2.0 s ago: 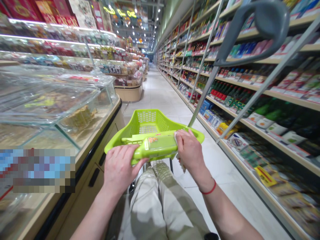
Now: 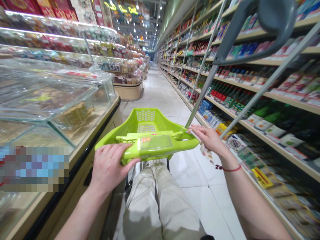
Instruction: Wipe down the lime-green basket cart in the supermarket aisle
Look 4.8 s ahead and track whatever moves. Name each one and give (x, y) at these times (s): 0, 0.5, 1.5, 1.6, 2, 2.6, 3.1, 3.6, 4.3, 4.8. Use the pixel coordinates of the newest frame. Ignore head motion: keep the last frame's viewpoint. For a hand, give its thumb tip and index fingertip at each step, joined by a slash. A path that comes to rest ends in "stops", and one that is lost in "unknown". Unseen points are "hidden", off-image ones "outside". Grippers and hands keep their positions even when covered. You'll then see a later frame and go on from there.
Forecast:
white wiping cloth: (206, 151) (185, 157) (178, 156) (170, 159) (171, 160) (161, 169) (165, 171) (166, 169) (156, 153) (173, 148)
right hand: (192, 130)/(187, 133) (188, 138)/(182, 137) (185, 138)/(178, 136) (177, 139)/(170, 137) (134, 152)/(135, 143) (156, 147)/(154, 139) (154, 151)/(151, 142) (152, 139)/(151, 137) (166, 162)/(154, 157) (146, 166)/(134, 162)

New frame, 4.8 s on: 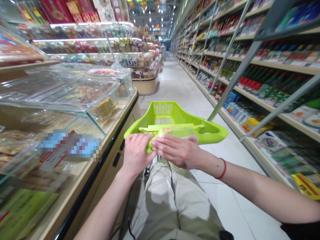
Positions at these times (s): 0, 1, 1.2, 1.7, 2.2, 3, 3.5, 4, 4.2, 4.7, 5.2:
white wiping cloth: (193, 139) (189, 135) (188, 135) (189, 134) (190, 134) (187, 139) (197, 151) (189, 149) (193, 150) (204, 154) (186, 157)
left hand: (153, 145)/(155, 138) (154, 145)/(154, 138) (153, 145)/(154, 138) (159, 148)/(152, 138) (155, 146)/(152, 138) (154, 145)/(153, 139) (157, 147)/(152, 138) (152, 144)/(153, 139) (157, 148)/(152, 138) stops
right hand: (165, 155)/(154, 150) (166, 154)/(155, 152) (165, 156)/(153, 152) (203, 153)/(189, 150) (160, 152)/(152, 147) (149, 141)/(151, 140) (189, 125)/(184, 128) (152, 141)/(150, 131) (168, 139)/(164, 131) (208, 137)/(202, 127) (185, 146)/(181, 136)

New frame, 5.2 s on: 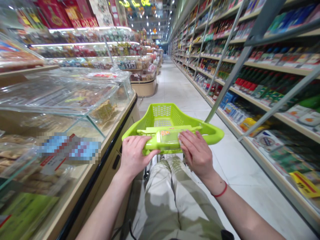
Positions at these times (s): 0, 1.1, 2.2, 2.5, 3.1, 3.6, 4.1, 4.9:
lime-green basket cart: (165, 125) (165, 126) (173, 115) (175, 115) (176, 123) (172, 127) stops
white wiping cloth: (184, 157) (211, 155) (189, 152) (175, 146) hidden hidden (158, 138) (168, 148)
left hand: (158, 150)/(151, 139) (159, 150)/(151, 139) (190, 137)/(186, 119) (171, 128)/(169, 115) (148, 129)/(148, 122) (147, 139)/(142, 127) (149, 141)/(144, 132) (159, 143)/(149, 130)
right hand: (183, 146)/(178, 136) (213, 137)/(206, 133) (182, 132)/(179, 124) (170, 132)/(164, 124) (157, 136)/(152, 128) (146, 142)/(140, 131) (163, 144)/(156, 138) (167, 138)/(163, 130)

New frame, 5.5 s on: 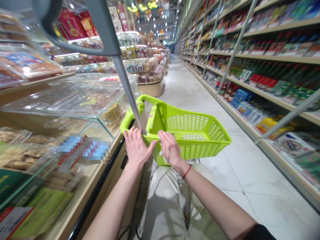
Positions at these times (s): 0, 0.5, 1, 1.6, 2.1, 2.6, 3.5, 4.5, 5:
left hand: (156, 140)/(143, 130) (146, 139)/(142, 131) (148, 140)/(144, 131) (148, 140)/(144, 131) (146, 139)/(142, 131) stops
right hand: (162, 140)/(157, 132) (159, 143)/(152, 134) (153, 142)/(146, 132) (169, 146)/(163, 134) (163, 144)/(155, 134) (160, 144)/(152, 133) (155, 144)/(147, 133) (163, 146)/(153, 135) (154, 145)/(144, 134)

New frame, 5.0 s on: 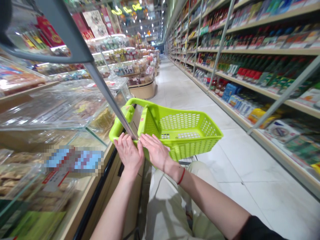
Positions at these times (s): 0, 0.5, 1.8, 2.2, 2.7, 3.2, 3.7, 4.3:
white wiping cloth: hidden hidden hidden hidden hidden hidden (173, 156) (163, 141)
right hand: (149, 148)/(138, 138) (157, 148)/(148, 137) (158, 148)/(148, 138) (165, 150)/(155, 139) (160, 149)/(150, 139) (157, 149)/(146, 138) (172, 144)/(163, 140) (162, 139)/(158, 137)

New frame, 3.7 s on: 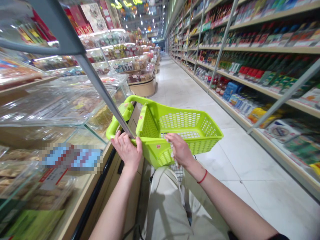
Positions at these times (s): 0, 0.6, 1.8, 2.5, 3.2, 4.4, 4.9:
white wiping cloth: (174, 154) (164, 139) (158, 145) (161, 141) (165, 137) (168, 137) (170, 139)
left hand: (137, 138)/(133, 137) (138, 138)/(133, 136) (137, 138)/(133, 137) (136, 137)/(132, 136) (133, 137)/(128, 134) (153, 142)/(149, 134) (150, 142)/(151, 135)
right hand: (173, 143)/(164, 138) (163, 137)/(158, 135) (160, 142)/(154, 135) (160, 144)/(153, 134) (167, 144)/(160, 135) (170, 143)/(163, 134) (175, 145)/(167, 136)

